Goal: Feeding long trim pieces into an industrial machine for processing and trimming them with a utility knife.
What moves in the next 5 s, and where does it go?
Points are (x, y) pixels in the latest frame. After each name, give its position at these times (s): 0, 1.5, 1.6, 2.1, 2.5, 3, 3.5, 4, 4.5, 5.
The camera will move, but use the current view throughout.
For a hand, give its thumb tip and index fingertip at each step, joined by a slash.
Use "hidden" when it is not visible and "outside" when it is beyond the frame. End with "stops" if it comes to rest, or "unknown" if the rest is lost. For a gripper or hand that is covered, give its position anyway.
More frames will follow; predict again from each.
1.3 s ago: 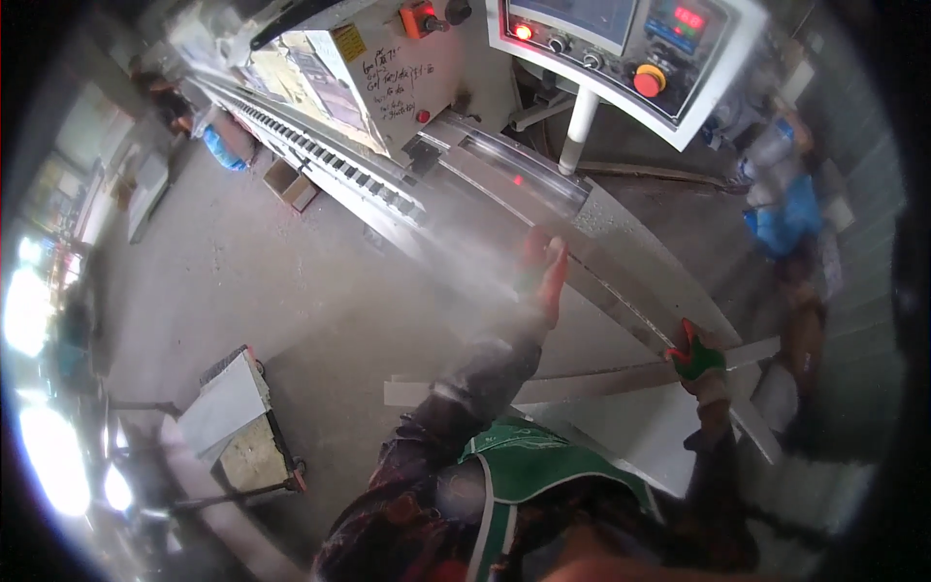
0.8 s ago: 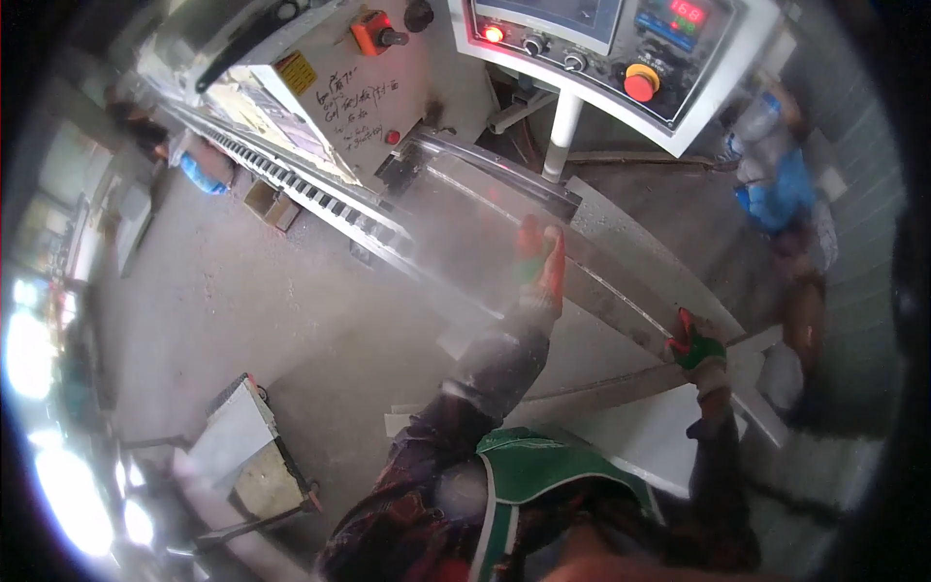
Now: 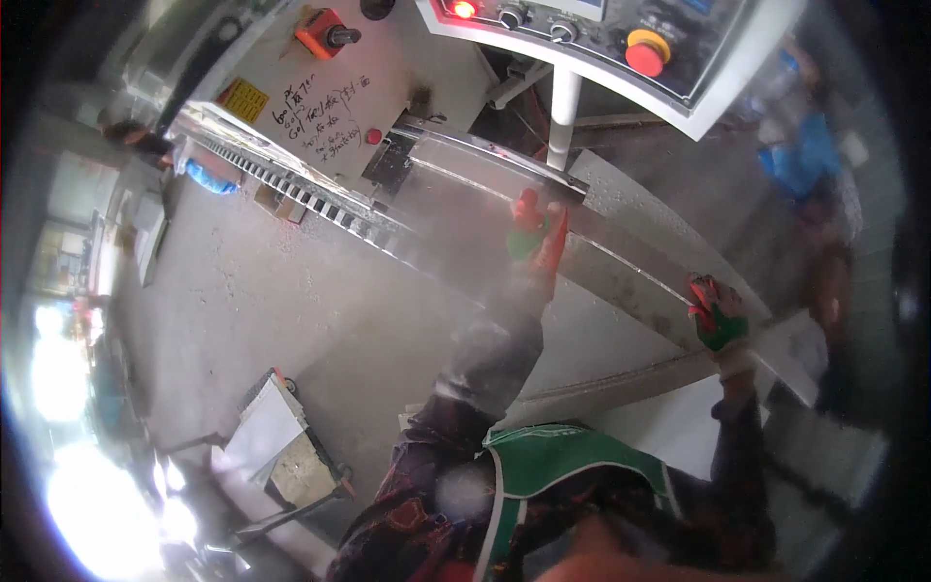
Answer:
long grey trim strip: (599, 236) (581, 225) (579, 225) (584, 224) (583, 224) (574, 220) (568, 219) (565, 213) (522, 190) (539, 193)
left hand: (552, 215)/(538, 201) (528, 197)/(512, 182) (528, 197)/(511, 180) (530, 190)/(515, 177) (535, 197)/(510, 177) (523, 193)/(506, 177) (508, 187)/(496, 175) (504, 180)/(493, 166) (441, 142)/(433, 136) (526, 170)/(516, 170)
right hand: (696, 312)/(700, 280) (675, 296)/(673, 269) (675, 295)/(673, 268) (677, 296)/(675, 267) (676, 293)/(675, 268) (668, 293)/(668, 263) (657, 287)/(655, 258) (652, 278)/(645, 259) (596, 242)/(592, 221) (556, 222)/(552, 201)

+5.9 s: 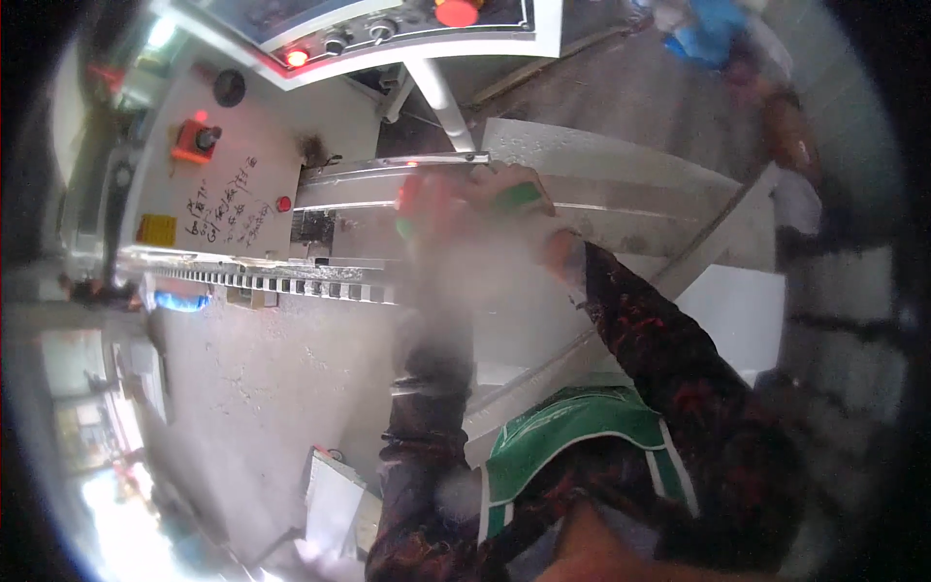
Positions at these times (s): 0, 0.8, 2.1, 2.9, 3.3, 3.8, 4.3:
long grey trim strip: (454, 186) (415, 187) (423, 176) hidden hidden hidden hidden
long grey trim strip: (576, 361) (576, 361) (576, 361) (594, 347) (563, 370) (537, 218) (535, 206)
left hand: (444, 175)/(438, 170) (413, 191)/(408, 183) (443, 440)/(440, 433) (431, 440)/(425, 434) (394, 449)/(389, 437) (475, 289)/(459, 268) (477, 220)/(450, 207)
right hand: (495, 196)/(483, 187) (558, 203)/(555, 192) (481, 178)/(467, 164) (663, 313)/(643, 274) (683, 303)/(675, 265) (673, 264)/(673, 223) (665, 249)/(661, 206)

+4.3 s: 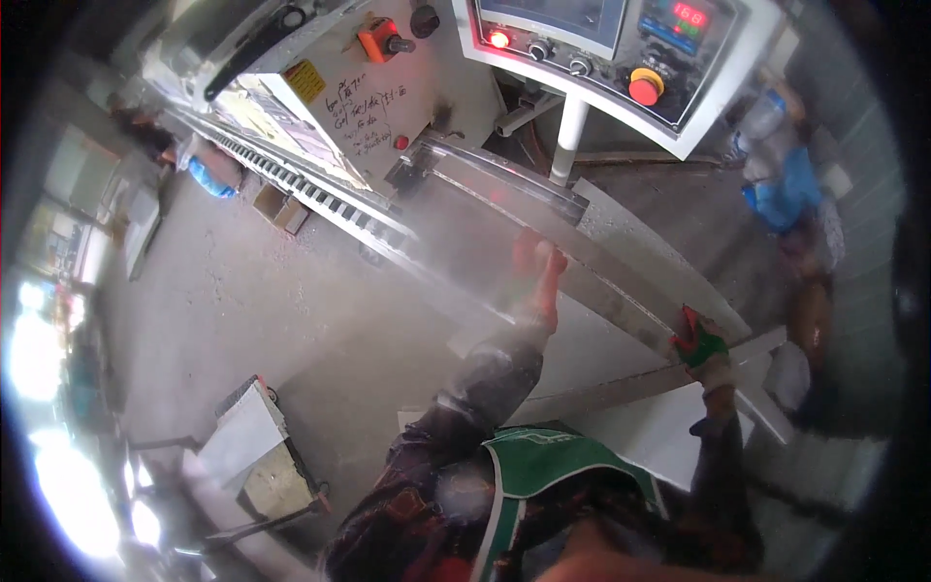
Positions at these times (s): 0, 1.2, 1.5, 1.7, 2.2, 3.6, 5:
long grey trim strip: (596, 262) (576, 242) (574, 237) (570, 233) (567, 229) (570, 238) (559, 227)
left hand: (552, 248)/(530, 227) (538, 214)/(530, 204) (520, 202)/(512, 194) (512, 198)/(510, 194) (500, 191)/(501, 198) (515, 198)/(510, 194) (486, 183)/(476, 176)
right hand: (674, 348)/(687, 312) (662, 308)/(661, 277) (650, 296)/(647, 265) (652, 298)/(651, 269) (657, 297)/(656, 274) (651, 299)/(650, 272) (616, 274)/(614, 254)

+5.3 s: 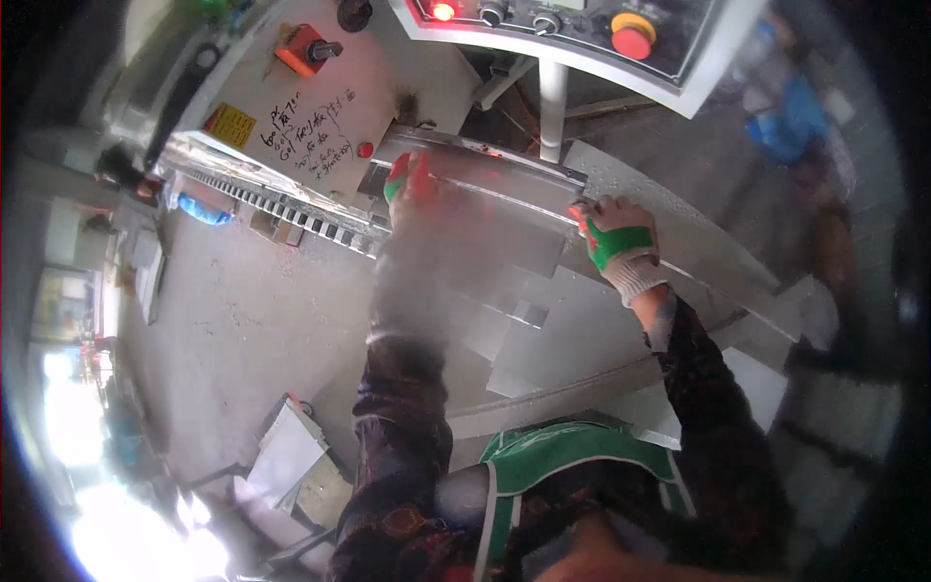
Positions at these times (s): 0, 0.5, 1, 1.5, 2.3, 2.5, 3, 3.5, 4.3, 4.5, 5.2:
long grey trim strip: (516, 188) (541, 201) (499, 190) (507, 180) (499, 176) (461, 171) (458, 154) (444, 161) hidden hidden hidden
long grey trim strip: (573, 397) (573, 397) (573, 397) (573, 397) (573, 397) (573, 397) (573, 397) (573, 397) (584, 389) (589, 381) (593, 286)
left hand: (431, 158)/(424, 156) (517, 179)/(500, 169) (462, 168)/(453, 161) (555, 232)/(542, 199) (505, 213)/(488, 183) (452, 325)/(426, 292) (388, 443)/(394, 432) (457, 432)/(442, 420) (436, 426)/(426, 416) (425, 423)/(421, 416) (470, 335)/(452, 310)
right hand: (591, 231)/(585, 213) (565, 227)/(558, 209) (642, 252)/(640, 234) (607, 243)/(604, 223) (654, 250)/(653, 236) (632, 237)/(627, 222) (592, 209)/(585, 190) (542, 194)/(547, 180) (657, 376)/(651, 332) (684, 363)/(681, 324) (726, 354)/(735, 318)

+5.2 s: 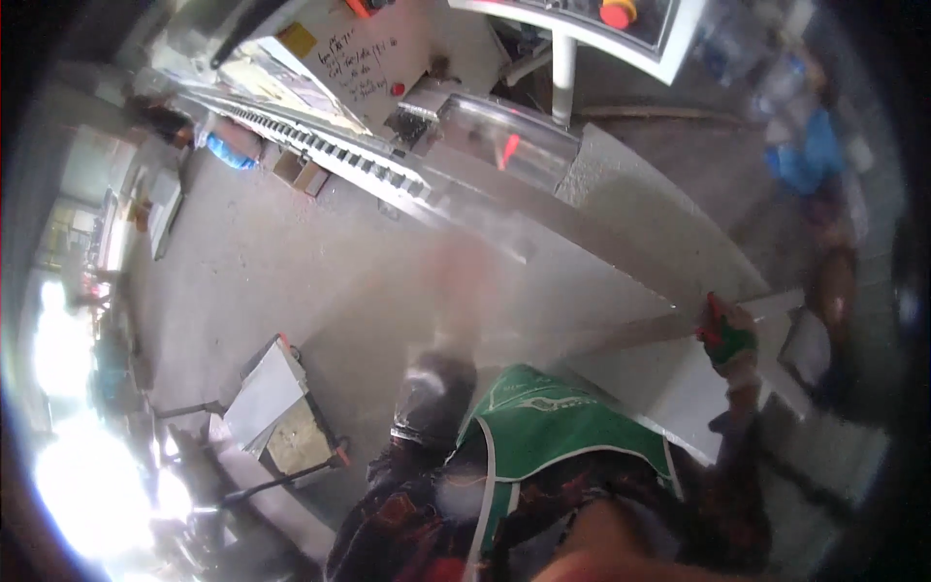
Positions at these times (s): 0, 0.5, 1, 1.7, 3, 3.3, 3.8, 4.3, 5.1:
long grey trim strip: (582, 233) (595, 196) (596, 192) (592, 192) (575, 185) (577, 188) (580, 183) (580, 182) (570, 180)
left hand: (464, 256)/(452, 236) (525, 180)/(508, 168) (542, 157)/(516, 141) (545, 154)/(537, 146) (526, 146)/(514, 135) (520, 143)/(508, 133) (525, 135)/(517, 130) (523, 134)/(519, 135) (511, 136)/(499, 128)
right hand: (707, 334)/(718, 296) (682, 291)/(693, 258) (677, 264)/(685, 225) (680, 254)/(683, 219) (660, 240)/(657, 210) (658, 238)/(655, 208) (659, 237)/(657, 208) (656, 238)/(654, 209) (648, 227)/(643, 202)

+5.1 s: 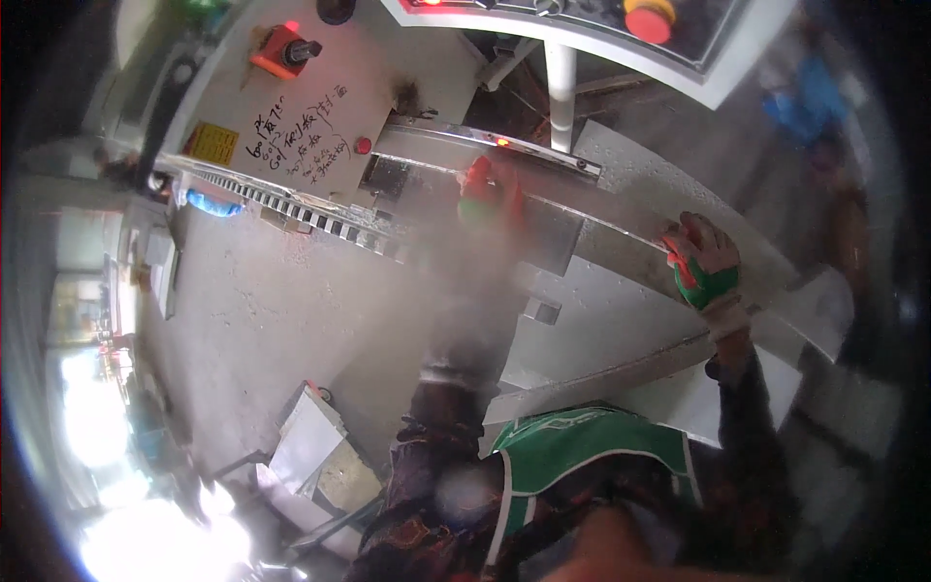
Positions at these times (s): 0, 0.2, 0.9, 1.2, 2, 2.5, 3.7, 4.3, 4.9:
long grey trim strip: (582, 201) (572, 200) (562, 179) (534, 179) (577, 194) (555, 187) (501, 148) (457, 143) (443, 131)
long grey trim strip: (607, 383) (607, 383) (607, 383) (607, 383) (607, 383) (607, 383) (607, 383) (568, 353) (578, 358)
left hand: (510, 174)/(494, 163) (490, 169)/(475, 161) (496, 175)/(475, 162) (534, 174)/(519, 161) (579, 226)/(567, 188) (546, 211)/(536, 179) (459, 409)/(479, 401) (446, 345)/(455, 341) (461, 397)/(463, 395)
right hand: (678, 257)/(672, 233) (664, 254)/(656, 234) (589, 212)/(579, 199) (564, 204)/(553, 191) (648, 241)/(651, 228) (712, 279)/(714, 261) (639, 211)/(630, 194) (565, 197)/(568, 171) (488, 157)/(488, 157)

